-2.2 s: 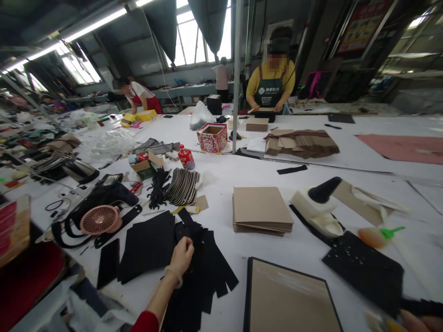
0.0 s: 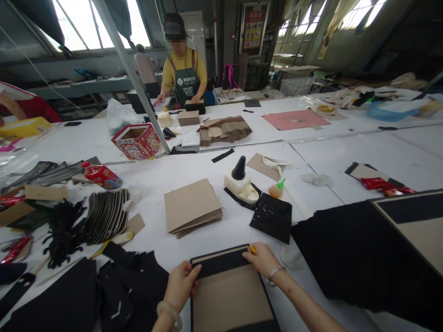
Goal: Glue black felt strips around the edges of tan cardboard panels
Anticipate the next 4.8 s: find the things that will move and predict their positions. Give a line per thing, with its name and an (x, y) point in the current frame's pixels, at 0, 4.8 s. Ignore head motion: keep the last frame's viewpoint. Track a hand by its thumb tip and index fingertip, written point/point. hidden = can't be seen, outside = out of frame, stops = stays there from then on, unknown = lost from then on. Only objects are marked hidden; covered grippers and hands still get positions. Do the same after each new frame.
yellow-handled glue brush: (252, 249) (274, 190)
black felt strip: (223, 263) (421, 206)
right hand: (247, 254)/(253, 260) (278, 177)/(277, 189)

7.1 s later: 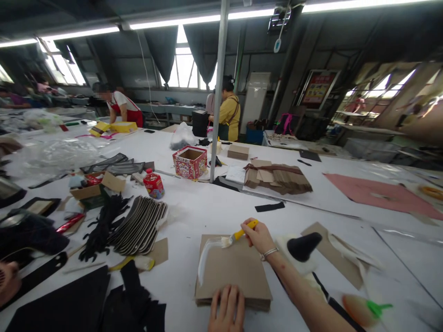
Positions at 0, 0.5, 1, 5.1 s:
yellow-handled glue brush: (239, 234) (268, 292) outside outside
tan cardboard panel: (232, 267) (232, 267) (233, 269) outside
left hand: (238, 309)/(244, 295) (237, 302)/(241, 285) (234, 300)/(238, 298) outside
right hand: (243, 223)/(244, 228) (269, 302)/(270, 311) outside outside

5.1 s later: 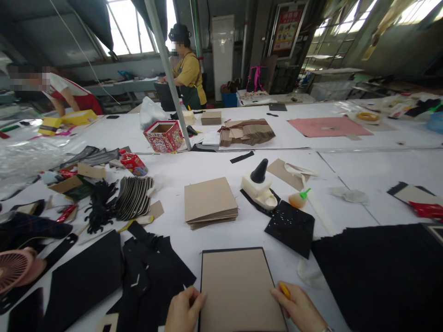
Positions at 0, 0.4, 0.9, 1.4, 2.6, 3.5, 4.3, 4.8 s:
yellow-handled glue brush: (284, 290) (283, 288) (283, 289) (282, 289) (280, 288) (277, 286) (279, 284) (275, 282)
right hand: (273, 288)/(283, 303) (270, 286)/(280, 302) (272, 288)/(277, 300) (271, 288)/(278, 300) (275, 290)/(281, 301) (272, 287)/(278, 299) (271, 285)/(277, 298) (274, 283)/(277, 292)

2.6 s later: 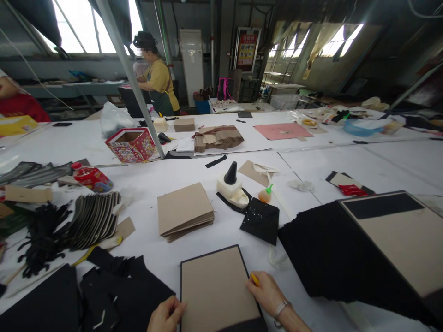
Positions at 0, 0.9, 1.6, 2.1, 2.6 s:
left hand: (183, 299)/(178, 318) (182, 304)/(179, 316) (182, 304)/(181, 314) (222, 318)/(213, 285) (226, 320)/(219, 284)

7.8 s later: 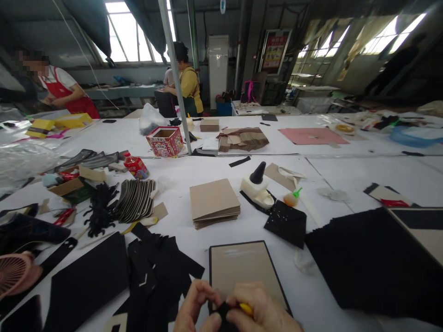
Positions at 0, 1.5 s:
yellow-handled glue brush: (245, 309) (272, 248)
black felt strip: (224, 315) (240, 252)
left hand: (221, 319)/(218, 298) (218, 249)/(214, 258)
right hand: (233, 316)/(232, 321) (265, 248)/(270, 255)

